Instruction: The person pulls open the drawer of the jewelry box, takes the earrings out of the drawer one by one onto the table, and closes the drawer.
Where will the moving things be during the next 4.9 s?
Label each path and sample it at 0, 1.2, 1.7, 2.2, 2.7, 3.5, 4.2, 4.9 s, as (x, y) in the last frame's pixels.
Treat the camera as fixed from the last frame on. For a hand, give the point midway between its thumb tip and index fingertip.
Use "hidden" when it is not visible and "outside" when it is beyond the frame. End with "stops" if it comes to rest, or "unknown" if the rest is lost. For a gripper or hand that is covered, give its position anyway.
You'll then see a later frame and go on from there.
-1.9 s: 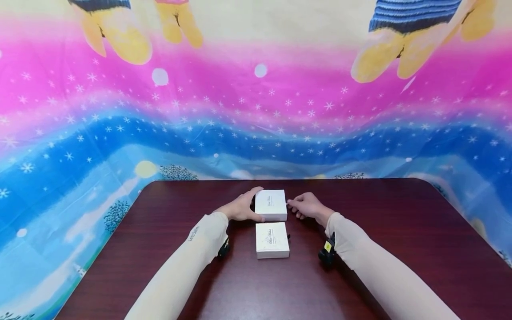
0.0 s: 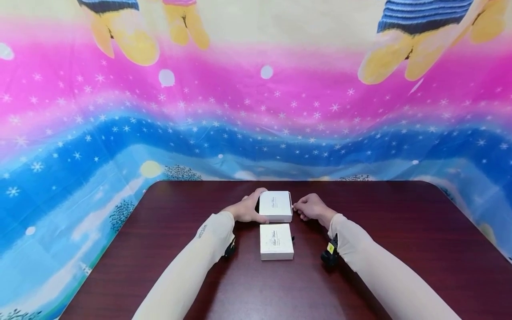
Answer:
right hand: (297, 209) (298, 210) (301, 209) (303, 209) (305, 209) (308, 209) (310, 209) (313, 209)

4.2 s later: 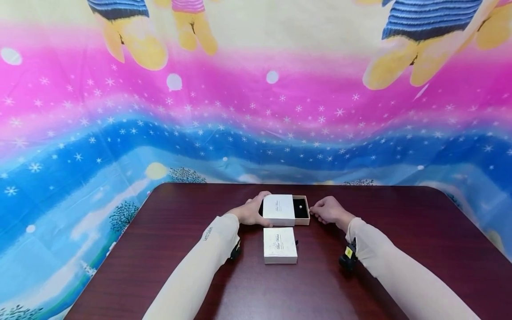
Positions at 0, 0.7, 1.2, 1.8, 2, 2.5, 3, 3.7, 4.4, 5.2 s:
right hand: (314, 213) (316, 213) (319, 212) (322, 213) (323, 213) (324, 213) (325, 213) (328, 213) stops

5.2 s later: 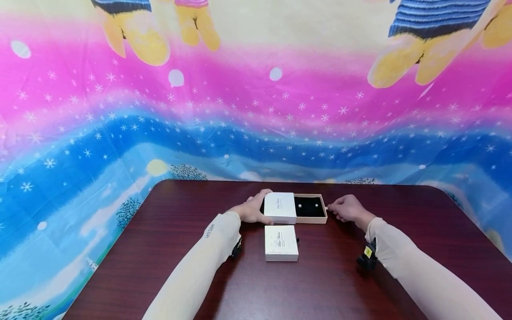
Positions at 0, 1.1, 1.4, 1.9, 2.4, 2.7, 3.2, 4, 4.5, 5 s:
right hand: (332, 210) (334, 203) (333, 200) (328, 198) (325, 200) (322, 199) (316, 200) (309, 203) (308, 206) (303, 209)

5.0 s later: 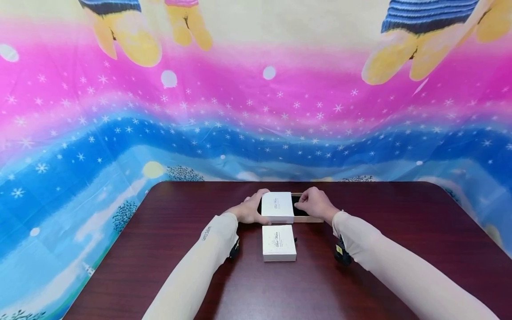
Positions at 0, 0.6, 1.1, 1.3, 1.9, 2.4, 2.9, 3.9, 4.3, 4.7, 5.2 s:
pearl stud earring: (296, 205) (297, 205) (297, 205) (297, 205) (297, 202) (303, 196) (308, 193) (328, 191) (335, 192) (341, 193) (346, 195)
right hand: (301, 208) (302, 209) (303, 208) (304, 208) (303, 204) (307, 197) (313, 195) (332, 192) (339, 193) (347, 195) (351, 197)

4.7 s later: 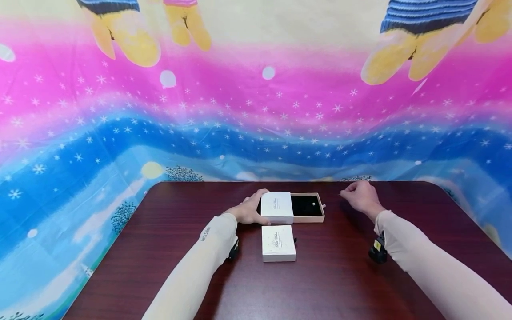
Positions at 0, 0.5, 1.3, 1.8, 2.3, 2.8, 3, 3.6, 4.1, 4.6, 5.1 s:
pearl stud earring: (341, 193) (345, 195) (348, 200) stops
right hand: (346, 195) (350, 197) (354, 203) (357, 205) (356, 205) (356, 205) (356, 205) (355, 206) (356, 204) (355, 200) (347, 199)

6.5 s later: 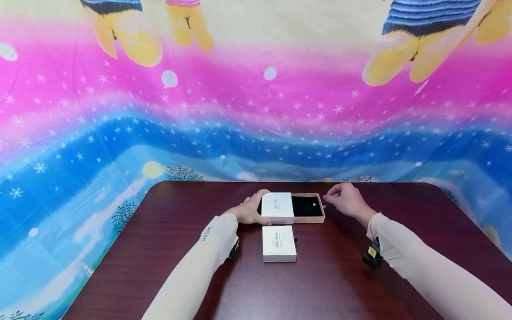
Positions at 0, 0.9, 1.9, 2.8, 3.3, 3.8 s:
right hand: (329, 199) (321, 204) (318, 206) stops

